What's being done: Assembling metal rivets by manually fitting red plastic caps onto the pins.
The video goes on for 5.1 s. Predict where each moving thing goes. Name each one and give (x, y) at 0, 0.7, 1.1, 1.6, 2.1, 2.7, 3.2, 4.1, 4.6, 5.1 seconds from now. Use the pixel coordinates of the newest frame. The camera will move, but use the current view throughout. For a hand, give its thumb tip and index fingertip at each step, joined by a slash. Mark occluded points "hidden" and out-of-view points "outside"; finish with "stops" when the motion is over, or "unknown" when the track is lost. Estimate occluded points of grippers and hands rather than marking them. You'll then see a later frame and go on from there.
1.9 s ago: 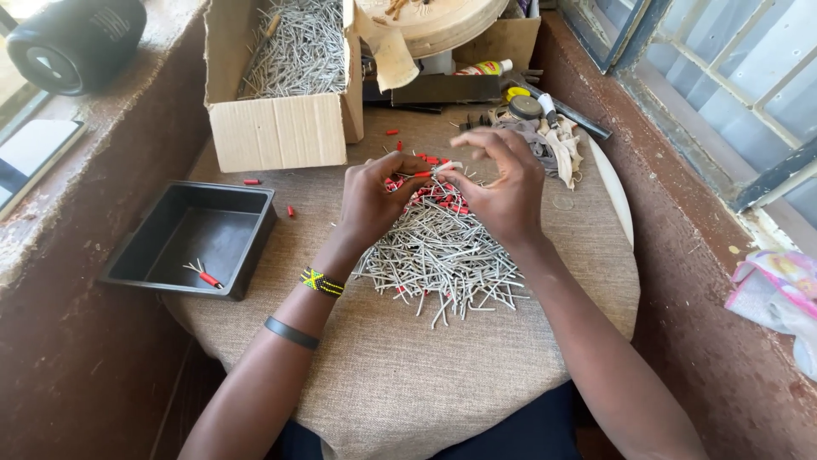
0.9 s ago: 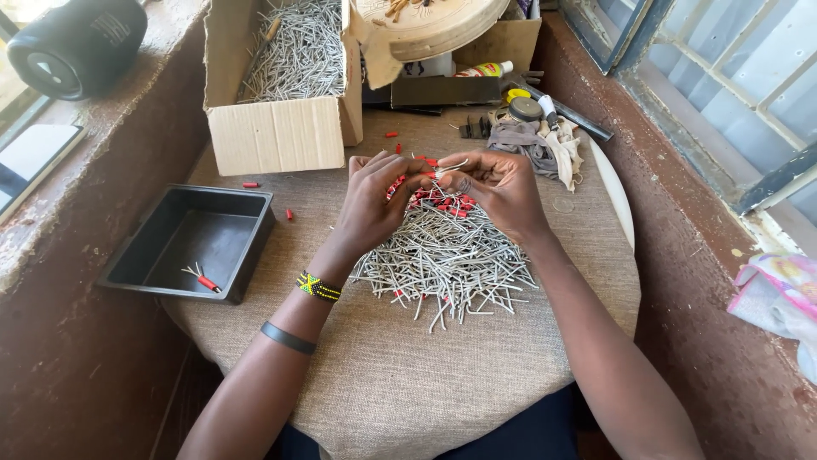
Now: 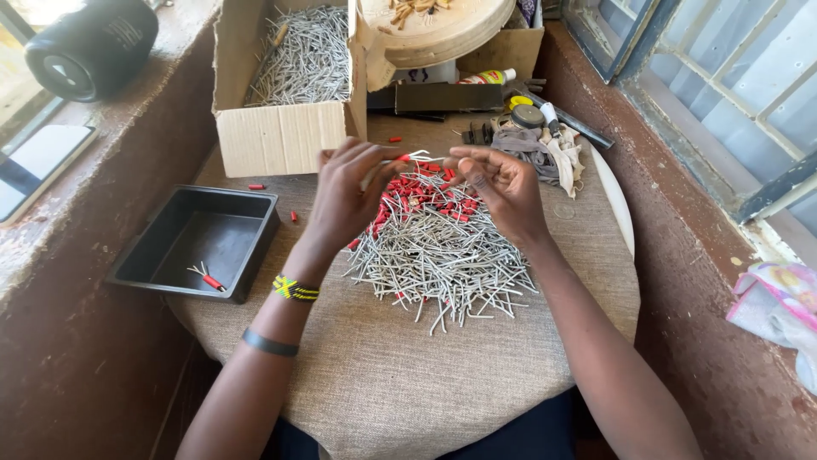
red plastic cap with metal pins: (406, 158) (217, 265) stops
red plastic cap with metal pins: hidden hidden hidden hidden hidden (458, 195) (460, 181) (470, 168) stops
left hand: (399, 166)/(404, 157) (207, 242)/(223, 213) (402, 173)/(429, 181) (422, 190)/(423, 191) (452, 189)/(455, 192) (447, 207)/(446, 204) (444, 197)/(448, 188) (471, 206)/(471, 197) (436, 141)/(429, 138) (465, 160)/(449, 155)
right hand: (458, 165)/(450, 154) (450, 179)/(443, 180) (447, 185)/(439, 179) (453, 208)/(438, 194) (469, 223)/(458, 189) (463, 195)/(461, 180) (462, 187)/(464, 167) (470, 172)/(475, 157) stops

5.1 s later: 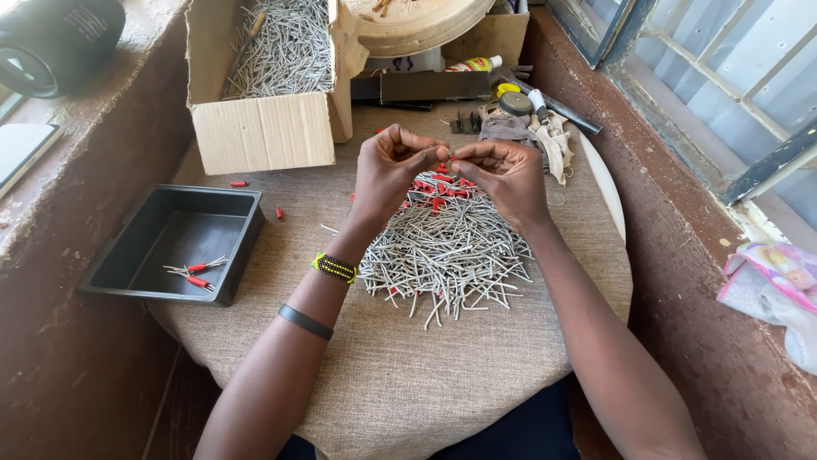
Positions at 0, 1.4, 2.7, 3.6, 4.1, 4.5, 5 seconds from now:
left hand: (451, 151)/(434, 146) (427, 161)/(432, 159) (433, 157)/(450, 137) (430, 165)/(433, 170) (451, 223)/(451, 207) (452, 205)/(445, 199) (449, 190)/(444, 185)

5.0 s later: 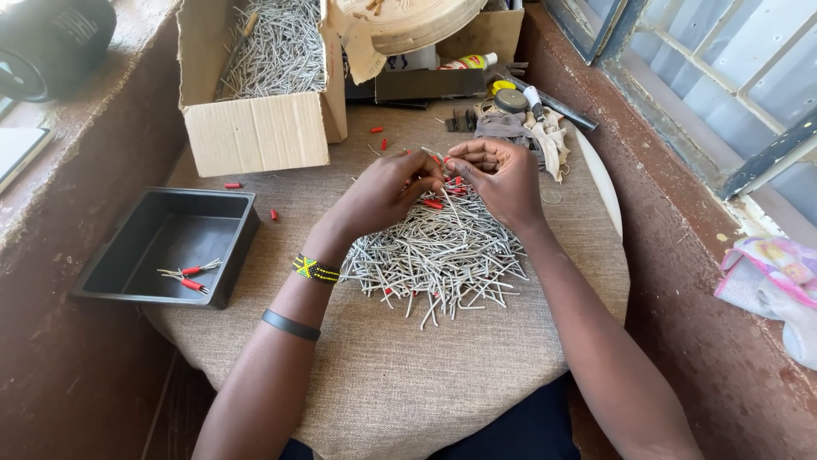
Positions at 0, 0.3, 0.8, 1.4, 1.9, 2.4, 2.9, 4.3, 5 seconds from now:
red plastic cap with metal pins: (447, 161) (446, 158) (446, 156) (451, 151) (450, 148) (461, 141) (445, 151) (445, 152) (442, 159)
left hand: (443, 187)/(439, 182) (420, 159)/(423, 155) (390, 130)/(399, 122) (400, 132)/(411, 122) (404, 132)/(412, 123) (414, 142)/(418, 129) (422, 133)/(416, 133) (440, 148)/(427, 152) (444, 161)/(431, 158)
right hand: (449, 159)/(452, 148) (449, 156)/(451, 148) (447, 160)/(451, 143) (449, 152)/(452, 142) (451, 150)/(450, 141) (459, 145)/(467, 131) (448, 149)/(447, 139) (459, 148)/(448, 146) (449, 155)/(439, 163)

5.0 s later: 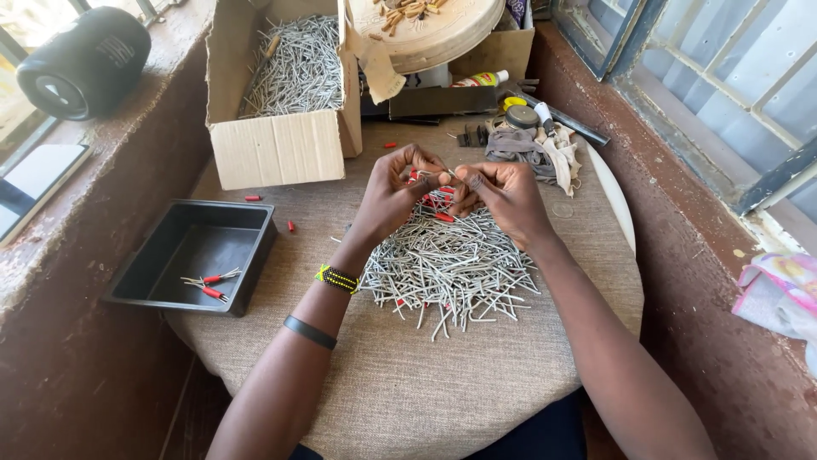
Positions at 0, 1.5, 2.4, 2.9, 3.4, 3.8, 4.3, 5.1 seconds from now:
red plastic cap with metal pins: (453, 175) (456, 168) (448, 176) (443, 174) (439, 174) (253, 209) (189, 262) (189, 262)
left hand: (454, 177)/(442, 174) (450, 175)/(446, 158) (454, 183)/(445, 172) (446, 178)/(441, 167) (441, 179)/(432, 172) (418, 178)/(417, 161) (417, 200)/(415, 196) (452, 214)/(447, 200)
right hand: (459, 171)/(450, 179) (466, 169)/(461, 161) (457, 175)/(454, 167) (459, 175)/(452, 170) (450, 178)/(444, 169) (248, 206)/(252, 196) (376, 172)/(371, 171) (448, 203)/(444, 199)

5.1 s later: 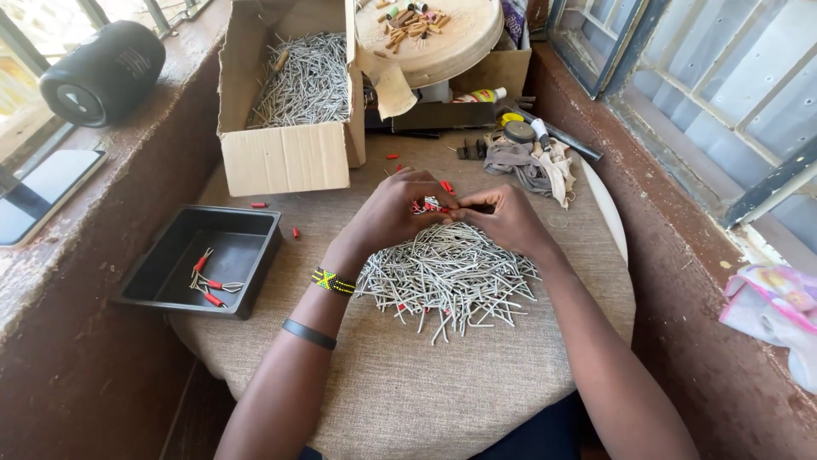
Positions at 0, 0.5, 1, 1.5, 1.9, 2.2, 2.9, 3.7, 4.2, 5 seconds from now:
left hand: (456, 221)/(452, 207) (441, 217)/(439, 216) (445, 221)/(452, 214) (443, 195)/(449, 189) (438, 190)/(445, 183) (436, 189)/(442, 180) (434, 186)/(439, 176) (438, 194)/(447, 185) (439, 205)/(447, 194) (439, 196)/(442, 180)
right hand: (451, 211)/(447, 207) (465, 223)/(458, 204) (462, 225)/(455, 216) (466, 217)/(464, 214) (486, 191)/(484, 178) (486, 185)/(486, 174) (474, 192)/(469, 187) (469, 201)/(464, 198) (474, 207)/(466, 182) (478, 182)/(467, 175)

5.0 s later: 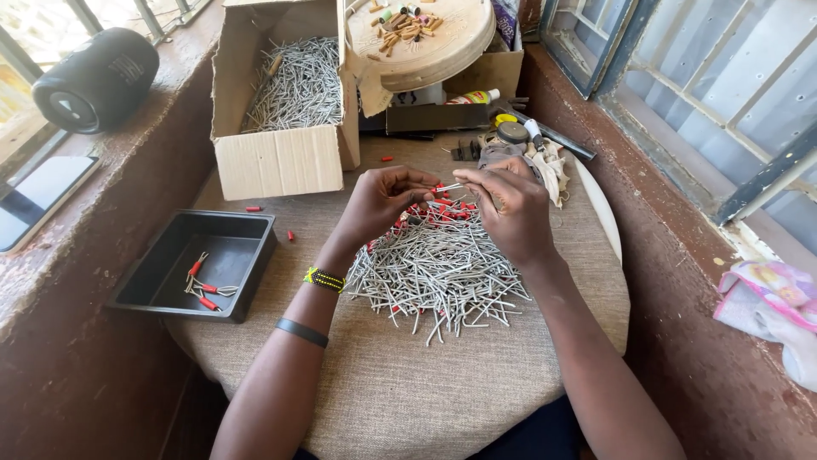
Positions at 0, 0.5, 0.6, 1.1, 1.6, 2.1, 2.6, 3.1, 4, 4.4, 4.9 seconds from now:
red plastic cap with metal pins: (434, 190) (436, 196) (434, 196) (436, 191) (438, 183) (438, 185) (415, 171) (421, 180) (433, 181) (423, 172) (428, 176)
left hand: (433, 197)/(436, 180) (438, 199)/(441, 185) (437, 202)/(441, 190) (441, 194)/(439, 175) (441, 184)/(438, 170) (444, 186)/(431, 173) (426, 177)/(411, 155) (431, 185)/(419, 158) (433, 183)/(435, 166) (423, 173)/(426, 162) (428, 175)/(431, 166)
right hand: (471, 182)/(459, 176) (471, 187)/(455, 184) (460, 192)/(446, 188) (463, 185)/(459, 182) (458, 177)/(457, 181) (447, 182)/(450, 184) (478, 248)/(475, 232) (479, 260)/(466, 206) (475, 174)/(457, 176) (458, 220)/(449, 216) (439, 225)/(436, 222)

